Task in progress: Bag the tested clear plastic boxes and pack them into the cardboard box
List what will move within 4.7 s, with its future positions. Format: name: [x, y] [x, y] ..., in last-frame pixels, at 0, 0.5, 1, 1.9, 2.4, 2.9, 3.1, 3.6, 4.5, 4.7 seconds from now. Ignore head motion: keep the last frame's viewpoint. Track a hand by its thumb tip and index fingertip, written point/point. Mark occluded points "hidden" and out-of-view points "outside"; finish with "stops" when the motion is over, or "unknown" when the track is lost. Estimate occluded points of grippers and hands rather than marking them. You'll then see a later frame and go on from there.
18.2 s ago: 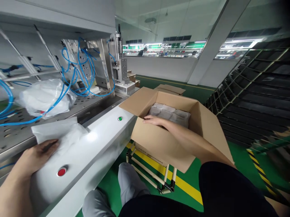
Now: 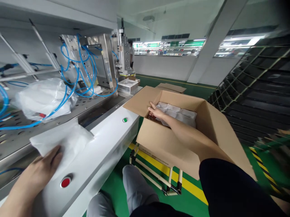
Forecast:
white translucent bag: [63, 141] [65, 141] [66, 142] [67, 144] [67, 144] [67, 144] [53, 142] [54, 145] [56, 150] [59, 148]
clear plastic box: [128, 83] [128, 83] [128, 83] [128, 83] [128, 81] [133, 79] [139, 81] [142, 102] [142, 107] [143, 107]
right hand: [148, 107]/[151, 103] [148, 108]/[151, 103] [148, 107]/[149, 104] [129, 82]/[134, 82] [131, 83]/[132, 83] [137, 80]/[139, 79] [143, 84]/[144, 83] [147, 106]/[147, 106] [146, 111]/[147, 110] [146, 110]/[147, 110]

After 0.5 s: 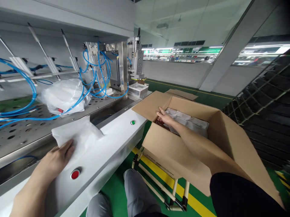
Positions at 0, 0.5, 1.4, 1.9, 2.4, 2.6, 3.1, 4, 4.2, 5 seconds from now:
white translucent bag: [77, 136] [78, 136] [79, 139] [78, 139] [79, 138] [68, 135] [68, 138] [70, 143] [73, 141] [73, 140]
clear plastic box: [138, 87] [138, 87] [138, 87] [138, 84] [143, 83] [150, 85] [152, 106] [151, 111] stops
right hand: [157, 112]/[160, 108] [156, 111]/[158, 108] [139, 85]/[144, 86] [141, 87]/[142, 87] [147, 84]/[149, 84] [154, 88]/[154, 88] [156, 111]/[156, 111] [155, 115]/[156, 115] stops

